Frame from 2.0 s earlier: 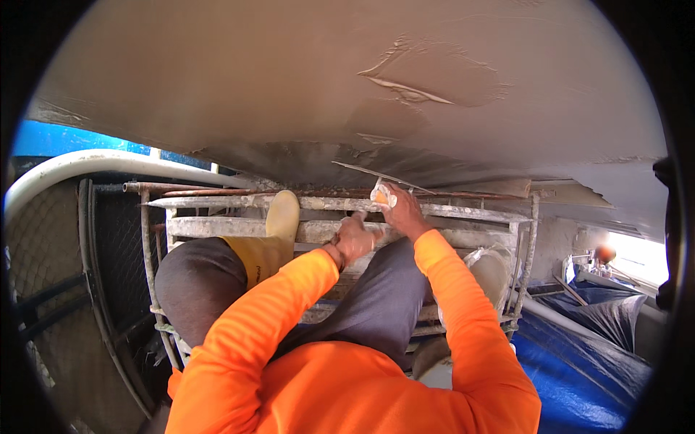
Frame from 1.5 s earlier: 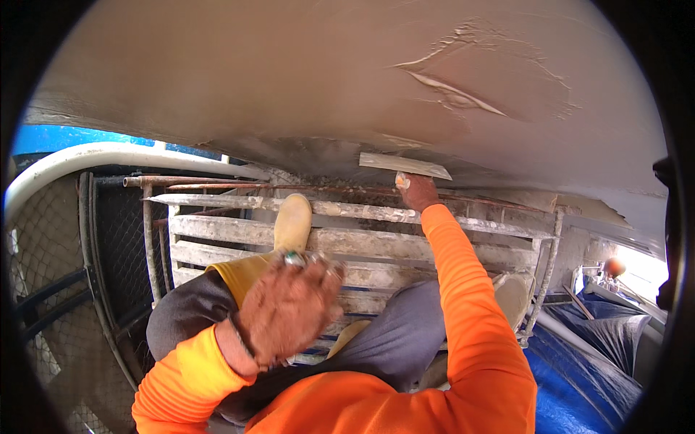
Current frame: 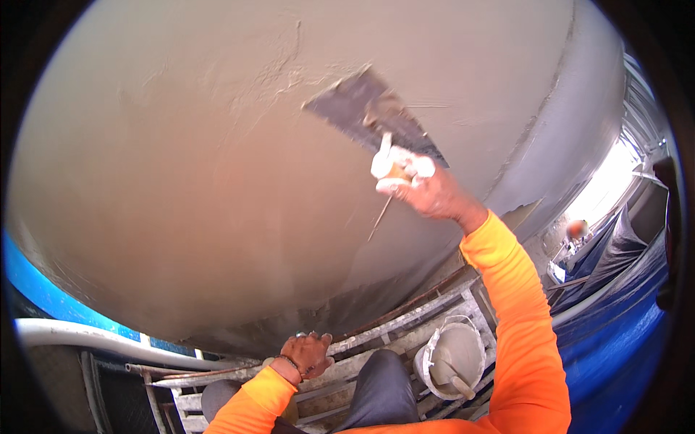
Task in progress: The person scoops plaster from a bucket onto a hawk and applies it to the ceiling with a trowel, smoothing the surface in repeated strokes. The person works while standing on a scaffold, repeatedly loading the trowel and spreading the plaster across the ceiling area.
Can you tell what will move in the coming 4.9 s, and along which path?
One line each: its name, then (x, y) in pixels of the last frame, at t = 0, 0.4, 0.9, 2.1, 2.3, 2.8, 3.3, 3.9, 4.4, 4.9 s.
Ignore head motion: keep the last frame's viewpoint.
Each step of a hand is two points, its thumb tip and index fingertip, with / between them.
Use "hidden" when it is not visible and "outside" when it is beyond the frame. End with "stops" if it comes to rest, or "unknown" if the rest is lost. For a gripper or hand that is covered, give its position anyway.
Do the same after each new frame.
steel plastering trowel with yellow handle: (382, 128) (464, 69) (491, 92) (388, 217) (436, 143) (459, 131) (431, 138) (304, 274) (314, 306) (329, 303)
left hand: (331, 361)/(324, 343) (327, 361)/(321, 340) (333, 375)/(328, 354) (332, 390)/(331, 368) (331, 384)/(328, 365) (328, 383)/(324, 363) (333, 384)/(330, 364) (339, 389)/(340, 363) (328, 399)/(334, 375) (327, 398)/(334, 375)
right hand: (385, 192)/(383, 174) (447, 101)/(434, 94) (471, 107)/(463, 102) (393, 247)/(392, 231) (432, 191)/(434, 177) (464, 146)/(460, 141) (427, 151)/(427, 159) (310, 289)/(311, 278) (318, 321)/(318, 314) (327, 319)/(327, 305)

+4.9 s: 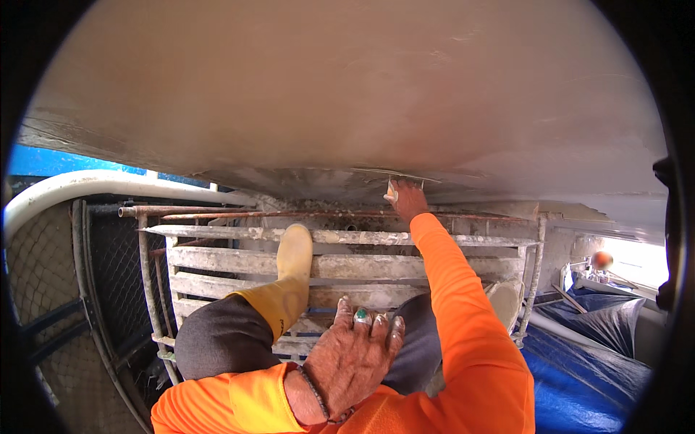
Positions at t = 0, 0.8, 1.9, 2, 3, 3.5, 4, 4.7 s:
steel plastering trowel with yellow handle: (395, 181) (532, 37) hidden hidden (378, 122) (374, 180) (389, 180) (564, 105)
left hand: (379, 349)/(399, 316) (391, 297)/(398, 268) (390, 292)/(395, 256) (391, 292)/(395, 257) (396, 311)/(409, 280) (378, 341)/(397, 308) (381, 339)/(398, 309) (381, 305)/(385, 277)
right hand: (385, 199)/(392, 181) (509, 113)/(523, 83) unknown

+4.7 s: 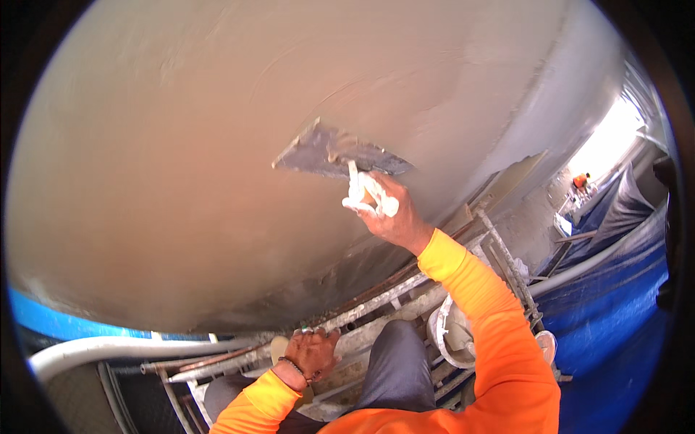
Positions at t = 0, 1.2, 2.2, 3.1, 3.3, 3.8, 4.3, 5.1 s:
steel plastering trowel with yellow handle: (347, 161) (450, 86) (426, 2) (222, 250) (284, 267) (337, 289) (321, 272) (307, 122)
left hand: (337, 359)/(330, 340) (340, 351)/(336, 331) (347, 342)/(341, 324) (346, 340)/(349, 329) (350, 351)/(349, 338) (357, 374)/(356, 355) (348, 377)/(348, 350) (344, 354)/(339, 336)
right hand: (352, 205)/(357, 185) (456, 86)/(455, 98) (419, 8)/(428, 24) (230, 270)/(228, 261) (289, 282)/(286, 275) (346, 307)/(343, 291) (329, 287)/(322, 273) (313, 189)/(319, 171)

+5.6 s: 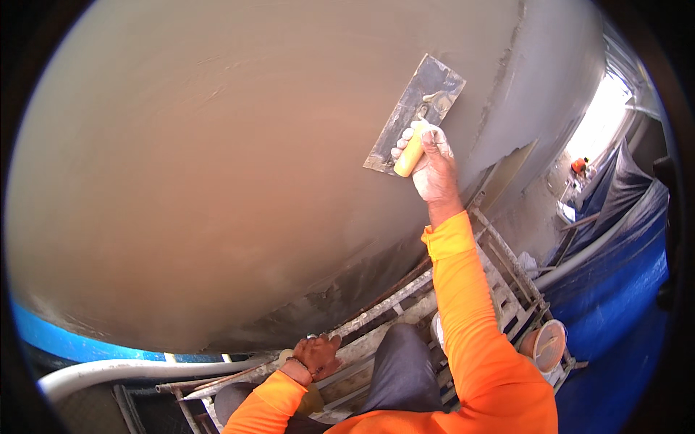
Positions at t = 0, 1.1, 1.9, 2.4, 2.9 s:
steel plastering trowel with yellow handle: (416, 119) (291, 298) (271, 292) (211, 123) (405, 130)
left hand: (340, 361)/(333, 344) (363, 373)/(361, 365) (358, 390)/(354, 361) (341, 370)/(343, 351) (346, 370)/(342, 349)
right hand: (430, 133)/(417, 126) (304, 316)/(293, 302) (279, 313)/(274, 298) (210, 182)/(218, 159) (433, 139)/(409, 134)

